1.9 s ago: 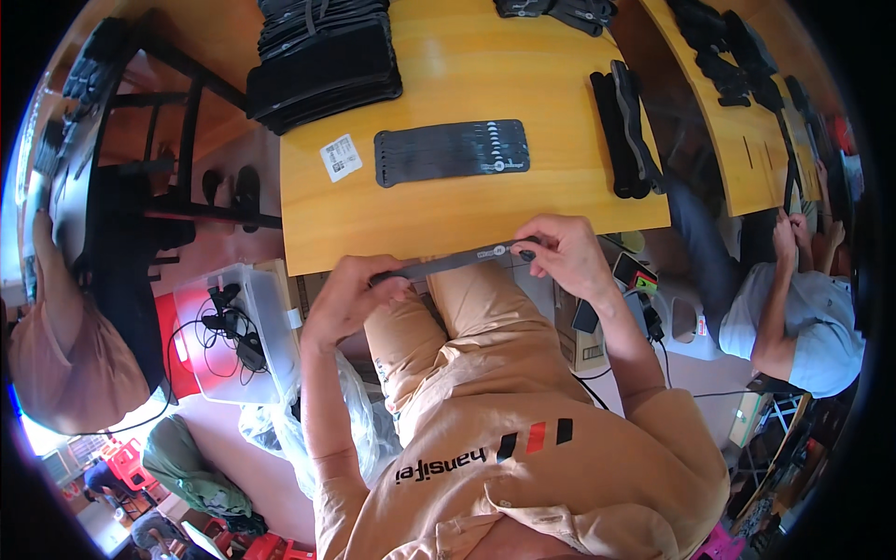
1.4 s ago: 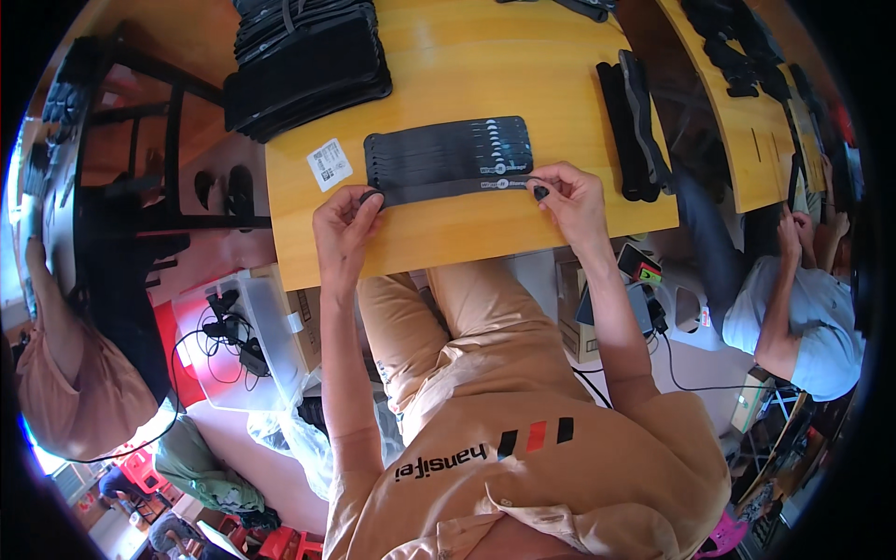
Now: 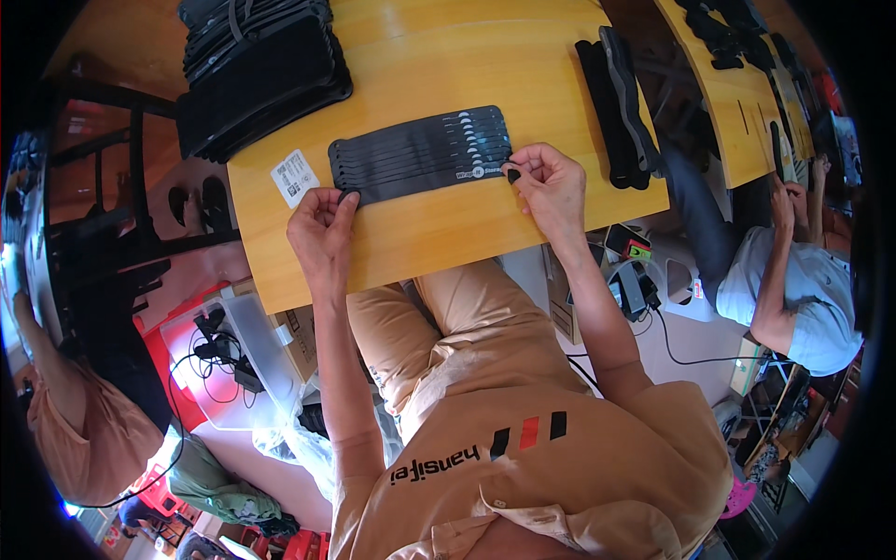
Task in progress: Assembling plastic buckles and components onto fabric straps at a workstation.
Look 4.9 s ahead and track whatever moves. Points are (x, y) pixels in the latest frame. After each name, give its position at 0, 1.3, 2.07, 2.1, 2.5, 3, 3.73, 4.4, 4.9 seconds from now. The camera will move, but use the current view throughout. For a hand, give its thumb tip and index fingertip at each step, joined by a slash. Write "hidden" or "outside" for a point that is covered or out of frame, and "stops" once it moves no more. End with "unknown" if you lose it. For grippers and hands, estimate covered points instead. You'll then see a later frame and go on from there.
sheet of overlapping gray straps: (420, 150) (420, 150) (423, 151) (422, 149) (426, 152) (379, 282) (401, 297) (384, 300) (354, 249)
left hand: (354, 195)/(346, 199) (351, 190)/(338, 196) (340, 133)/(322, 162) (340, 132)/(323, 162) (341, 135)/(335, 158) (221, 321)/(251, 325) (310, 303)/(332, 301) (276, 302)/(306, 290) (281, 269)/(286, 249)
right hand: (507, 166)/(511, 162) (507, 164)/(511, 162) (528, 143)/(528, 137) (527, 142)/(527, 137) (524, 145)/(524, 141) (539, 132)/(537, 126) (481, 169)/(477, 210) (473, 218)/(460, 232) (446, 155)/(435, 165)

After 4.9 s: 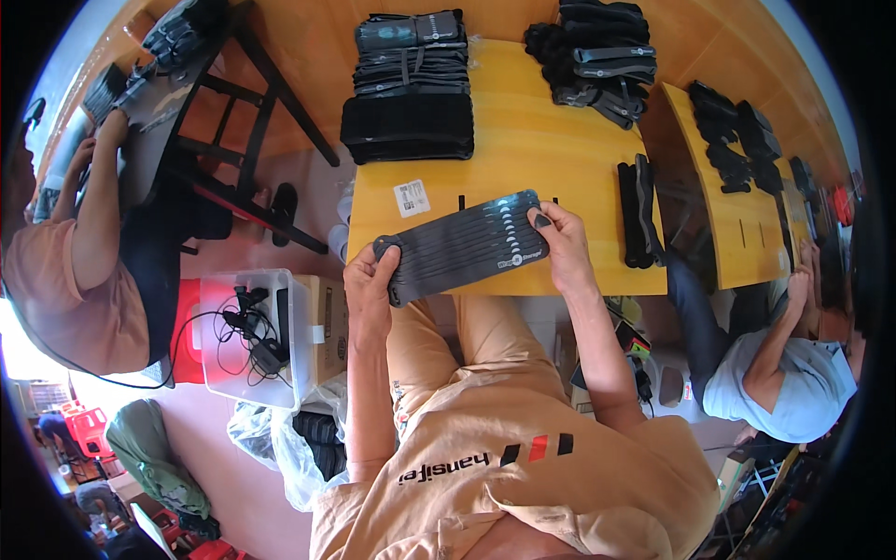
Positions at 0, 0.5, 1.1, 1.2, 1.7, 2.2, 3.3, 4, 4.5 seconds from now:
sheet of overlapping gray straps: (462, 248) (454, 266) (412, 131) (408, 117) stops
bundle of black strap stacks: (641, 213) (641, 213) (641, 213) (641, 213) (641, 213) (641, 213) (638, 212) (618, 257) (604, 252)
left hand: (396, 248)/(401, 238) (447, 244)/(449, 227) (343, 125)/(348, 129) (343, 114)/(344, 117) (353, 120)/(342, 116) (353, 122)/(346, 115) (561, 261)/(554, 245) (604, 302)/(601, 269) (582, 306)/(592, 267)
right hand: (532, 211)/(522, 217) (501, 218)/(484, 186) (483, 121)/(482, 118) (474, 106)/(476, 98) (468, 111)/(477, 101) (465, 112)/(474, 104) (635, 231)/(643, 215) (617, 288)/(619, 250) (589, 305)/(633, 244)

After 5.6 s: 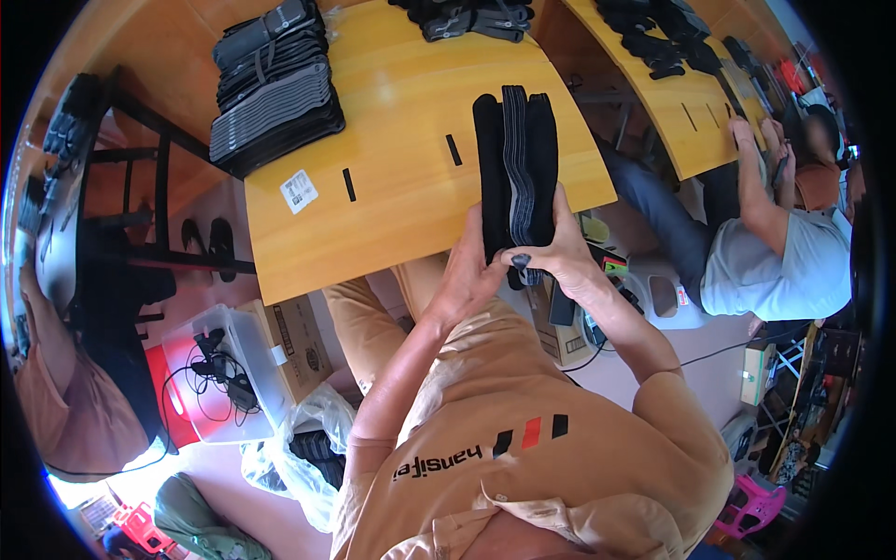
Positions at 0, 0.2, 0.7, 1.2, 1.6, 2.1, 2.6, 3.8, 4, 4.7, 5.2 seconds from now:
bundle of black strap stacks: (517, 179) (523, 185) (528, 214) (634, 191) (552, 134) (545, 137) stops
narrow stack of gray straps: hidden (495, 185) (486, 225) (215, 297) (353, 267) (409, 281) (333, 300) (345, 269) (344, 271) (349, 278) (362, 289)
left hand: (499, 248)/(490, 198) (501, 262)/(492, 216) (480, 298)/(496, 253) (238, 347)/(247, 322) (327, 296)/(372, 291) (377, 300)/(404, 299) (379, 301)/(402, 276) (400, 292)/(406, 281) (402, 293)/(409, 281) (413, 301)/(416, 287) (420, 318)/(412, 339)
right hand: (513, 257)/(525, 176) (520, 255)/(530, 183) (551, 286)/(518, 245) (653, 246)/(634, 189) (554, 166)/(580, 115) (471, 223)/(445, 176) (413, 316)/(421, 324) (435, 301)/(425, 295) (434, 303)/(424, 297) (443, 298)/(434, 295) (442, 314)/(434, 311)

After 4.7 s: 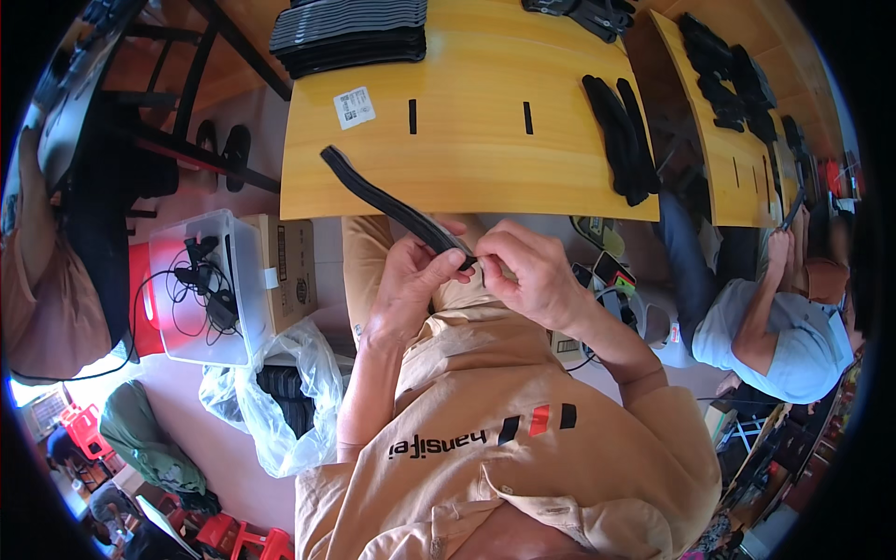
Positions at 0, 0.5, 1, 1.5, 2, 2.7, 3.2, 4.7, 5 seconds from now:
narrow stack of gray straps: (396, 209) (405, 224) (432, 218) (419, 211) (433, 206) (454, 220) (452, 232) (303, 245) (344, 160)
gray strap with white logo: hidden hidden hidden hidden hidden hidden hidden (645, 115) (596, 132)
left hand: (460, 252)/(463, 239) (459, 273)/(439, 292) (455, 278)/(454, 291) (459, 268)/(460, 273) (454, 269)/(460, 277) (468, 288)/(471, 299) (456, 256)/(470, 276) (305, 299)/(333, 306) (346, 194)/(338, 178)
right hand: (491, 258)/(487, 252) (485, 275)/(480, 269) (474, 285)/(471, 275) (478, 274)/(472, 266) (473, 268)/(471, 260) (488, 298)/(498, 288) (483, 275)/(494, 290) (702, 87)/(694, 109) (660, 148)/(642, 128)

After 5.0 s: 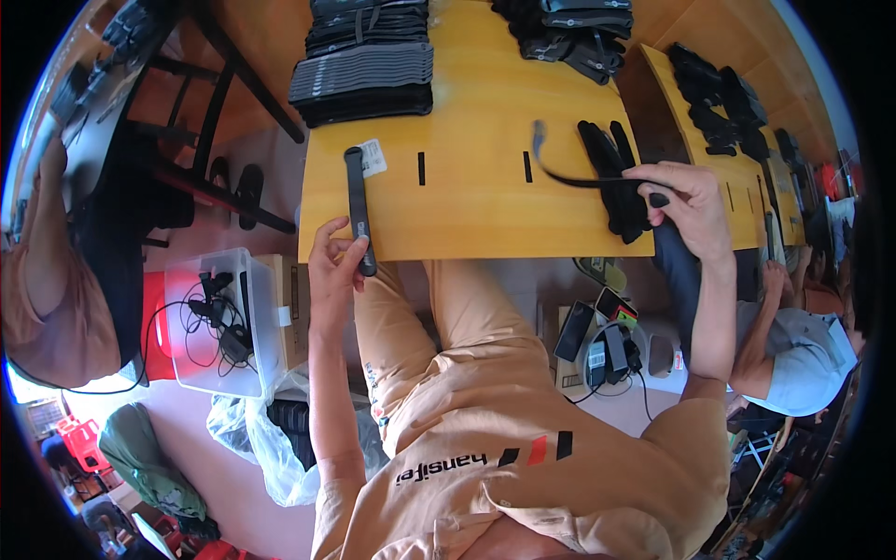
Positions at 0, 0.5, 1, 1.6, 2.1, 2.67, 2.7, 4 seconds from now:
narrow stack of gray straps: (358, 210) (370, 183) stops
gray strap with white logo: (588, 181) (502, 242) (503, 227) (475, 170) (471, 151) stops
left hand: (361, 242)/(353, 226) (469, 223)/(474, 201) (499, 235)/(486, 240) (419, 173)/(416, 182) (418, 145)/(412, 149) (418, 146)/(409, 149) (418, 147)/(409, 149) (399, 145)/(391, 134)
right hand: (647, 191)/(629, 174) (576, 249)/(548, 238) (555, 244)/(537, 219) (540, 178)/(534, 175) (533, 156)/(528, 151) (530, 153)/(527, 151) (530, 153)/(527, 151) (544, 158)/(538, 148)

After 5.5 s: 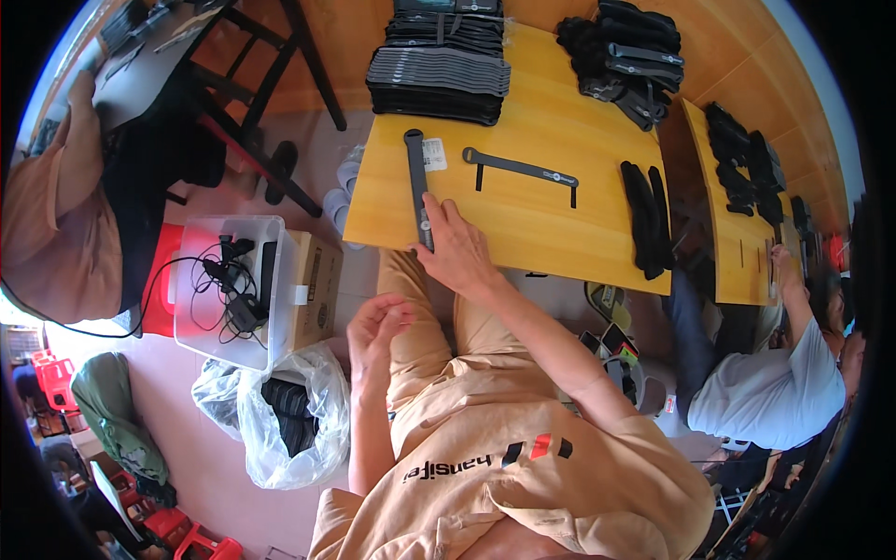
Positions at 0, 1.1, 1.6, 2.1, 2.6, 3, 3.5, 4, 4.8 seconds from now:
narrow stack of gray straps: (420, 190) (447, 255) (452, 256) (445, 253) (438, 256) (439, 258) (441, 273) stops
left hand: (398, 306)/(401, 295) (484, 285)/(481, 268) (493, 295)/(485, 276) (492, 294)/(482, 271) (483, 294)/(474, 273) (482, 290)/(472, 266) (461, 285)/(458, 266) (468, 293)/(458, 270) (486, 304)/(473, 281)
right hand: (425, 239)/(436, 201) (499, 299)/(497, 288) (499, 300)/(497, 292) (502, 296)/(501, 291) (495, 296)/(497, 293) (500, 293)/(499, 288) (512, 296)/(510, 283) (499, 311)/(498, 293) (502, 308)/(498, 298)

